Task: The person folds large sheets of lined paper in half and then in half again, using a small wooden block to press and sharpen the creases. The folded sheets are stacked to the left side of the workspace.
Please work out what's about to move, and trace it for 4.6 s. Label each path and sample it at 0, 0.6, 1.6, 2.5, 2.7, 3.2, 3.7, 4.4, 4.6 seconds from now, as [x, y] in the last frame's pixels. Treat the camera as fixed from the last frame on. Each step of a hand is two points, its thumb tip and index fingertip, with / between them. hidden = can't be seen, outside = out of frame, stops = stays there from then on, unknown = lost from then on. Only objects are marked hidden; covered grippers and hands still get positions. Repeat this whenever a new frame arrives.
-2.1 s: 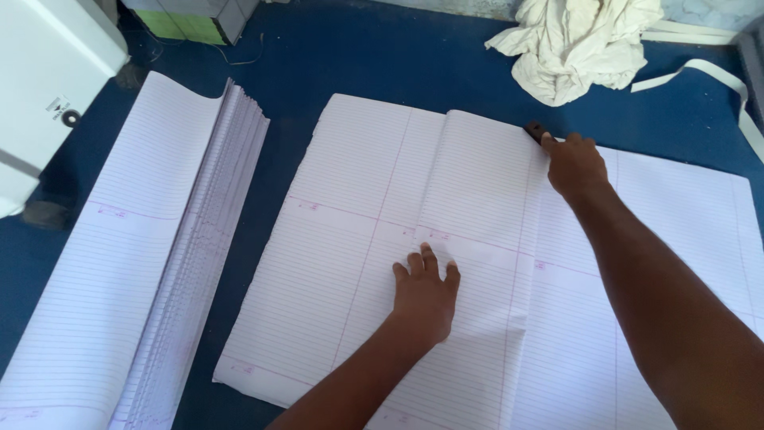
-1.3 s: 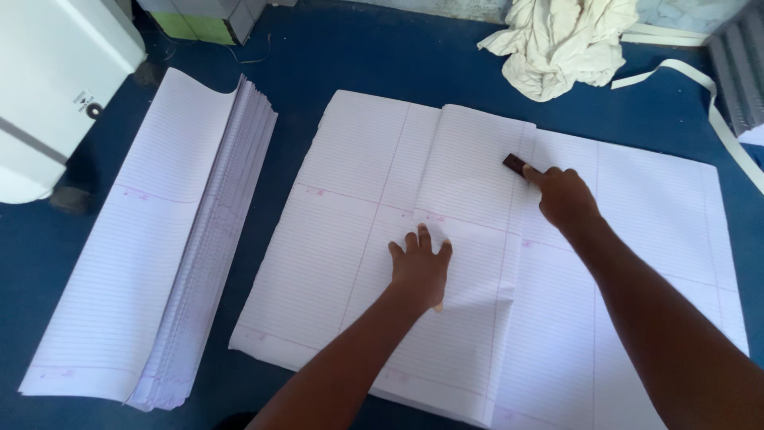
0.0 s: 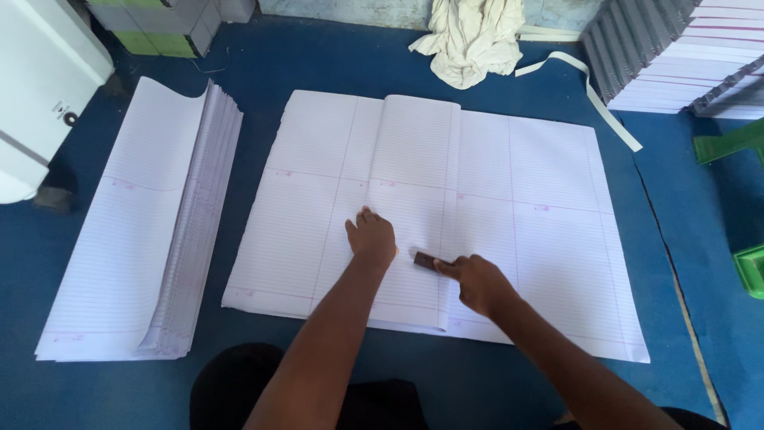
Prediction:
small dark wooden block: [437, 265] [431, 314] [595, 262] [684, 339] [685, 336] stops
narrow folded lined paper sheets: [409, 209] [412, 208] [415, 212] [419, 214] [417, 210] [410, 207] [433, 183] [399, 206] [395, 208]
left hand: [390, 247]/[372, 213] [394, 247]/[372, 226] [425, 285]/[410, 256] [463, 283]/[440, 245] [469, 272]/[447, 228] [447, 226]/[440, 212] [443, 171]/[442, 151] [368, 201]/[366, 191] [364, 213]/[358, 206]
right hand: [463, 283]/[433, 260] [461, 332]/[432, 309] [612, 284]/[594, 255] [672, 347]/[686, 343] [674, 333]/[687, 329] [665, 293]/[678, 274] [535, 230]/[529, 234] [438, 231]/[441, 235] [424, 238]/[431, 238]

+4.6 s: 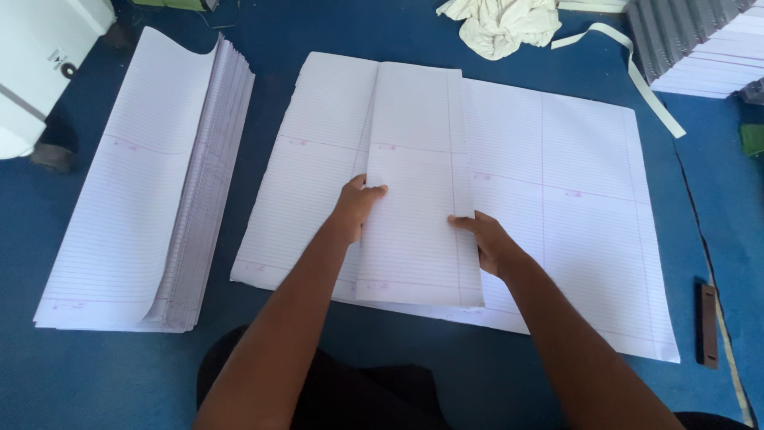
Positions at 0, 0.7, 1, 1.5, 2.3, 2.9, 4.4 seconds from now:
narrow folded lined paper sheets: [418, 185] [409, 182] [361, 147] [219, 131] [146, 174] [156, 176] [153, 173]
left hand: [386, 189]/[378, 181] [373, 184]/[359, 171] [317, 146]/[302, 129] [153, 136]/[141, 127] [70, 183]/[52, 168] [86, 183]/[63, 166] [375, 249]/[380, 225]
right hand: [448, 218]/[453, 218] [423, 218]/[435, 211] [372, 191]/[386, 188] [210, 180]/[233, 167] [114, 227]/[146, 201] [126, 241]/[172, 178] [486, 268]/[490, 242]

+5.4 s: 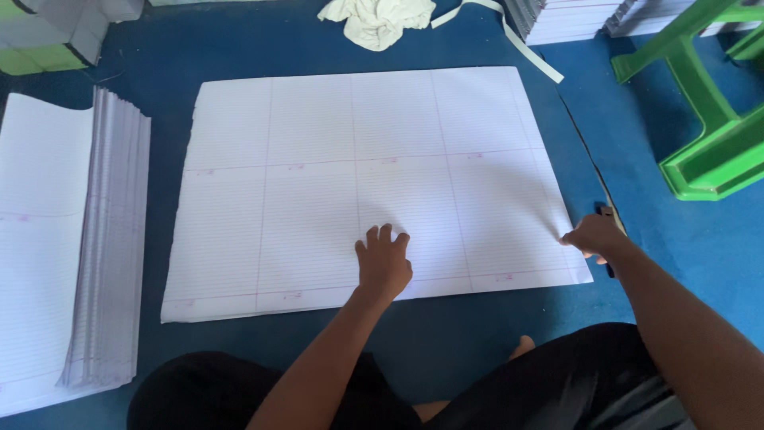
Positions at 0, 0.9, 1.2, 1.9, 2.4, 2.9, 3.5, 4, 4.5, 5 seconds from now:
left hand: [403, 261]/[403, 236] [475, 258]/[465, 233] [538, 246]/[517, 228] [518, 191]/[513, 196] [526, 162]/[517, 173] [560, 170]/[512, 162] [554, 171]/[514, 162] [551, 172]/[515, 162] [547, 169]/[540, 165] [549, 167]/[538, 167]
right hand: [560, 243]/[577, 239] [584, 268]/[583, 282] [595, 272]/[603, 294] [583, 292]/[597, 294] [592, 291]/[594, 292] [586, 290]/[588, 289] stops

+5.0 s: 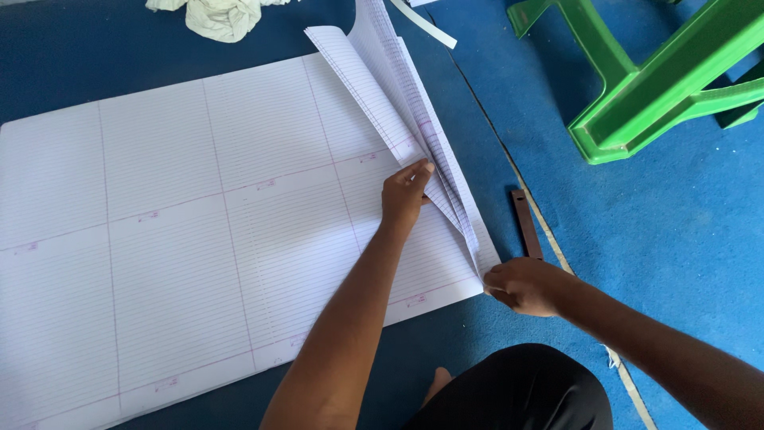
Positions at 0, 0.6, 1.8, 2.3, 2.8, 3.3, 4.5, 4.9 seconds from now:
left hand: [433, 166]/[427, 162] [434, 166]/[427, 163] [435, 169]/[434, 179] [435, 170]/[431, 177] [435, 172]/[428, 185] [430, 171]/[428, 153] [434, 170]/[431, 176] [434, 170]/[431, 181]

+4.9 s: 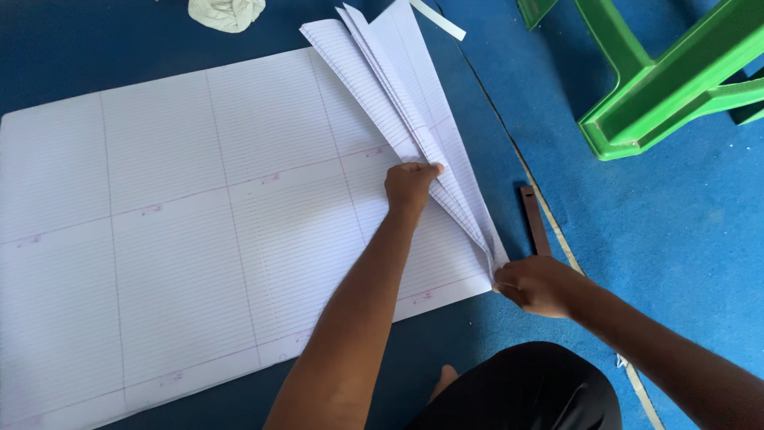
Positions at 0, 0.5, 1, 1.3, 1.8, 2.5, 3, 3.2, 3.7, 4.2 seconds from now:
bunch of large lined paper sheets: [232, 210] [229, 209] [227, 209] [231, 213] [228, 213] [239, 225] [234, 220] [234, 219] [225, 221] [229, 225]
left hand: [442, 167]/[438, 179] [426, 165]/[427, 176] [422, 160]/[390, 144] [413, 168]/[407, 160] [427, 286]/[435, 293] [342, 323]/[379, 324] [199, 348]/[216, 335] [135, 366]/[152, 350] outside outside
right hand: [496, 292]/[503, 292] [456, 203]/[482, 214] [441, 165]/[451, 170] [466, 193]/[476, 177] [472, 207]/[474, 175] [478, 201]/[480, 176] [476, 212]/[479, 185] [474, 210]/[479, 186] [469, 208]/[477, 188] [454, 168]/[478, 166]

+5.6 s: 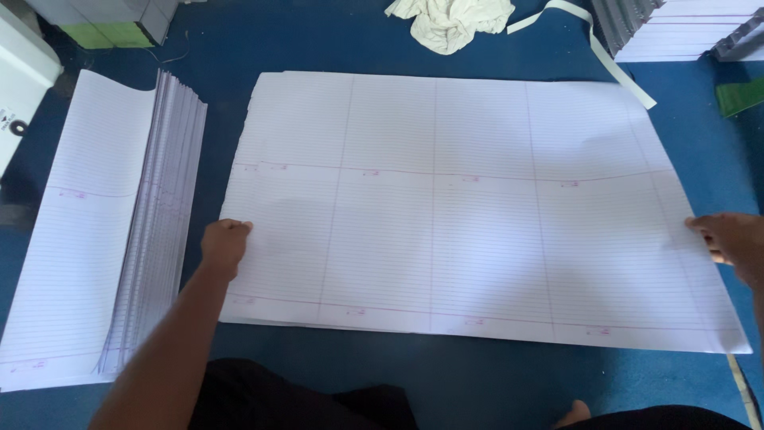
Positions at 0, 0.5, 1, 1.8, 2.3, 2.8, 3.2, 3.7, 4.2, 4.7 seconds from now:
bunch of large lined paper sheets: [448, 201] [479, 200] [480, 198] [454, 184] [455, 183] [434, 187] [405, 190] [393, 190] stops
left hand: [250, 225]/[249, 231] [296, 225]/[295, 231] [303, 228]/[297, 232] [336, 212]/[336, 213] [390, 196]/[386, 201] [354, 195]/[354, 197] [318, 196]/[318, 196] [305, 195]/[305, 197] [304, 200]/[284, 185] [304, 199]/[278, 186]
right hand: [694, 227]/[698, 235] [728, 187]/[724, 205] [621, 155]/[627, 168] [428, 201]/[438, 209] [386, 206]/[391, 212] [432, 191]/[435, 186] [475, 196]/[501, 166] [467, 199]/[499, 175] [486, 186]/[497, 171] [479, 190]/[492, 171]

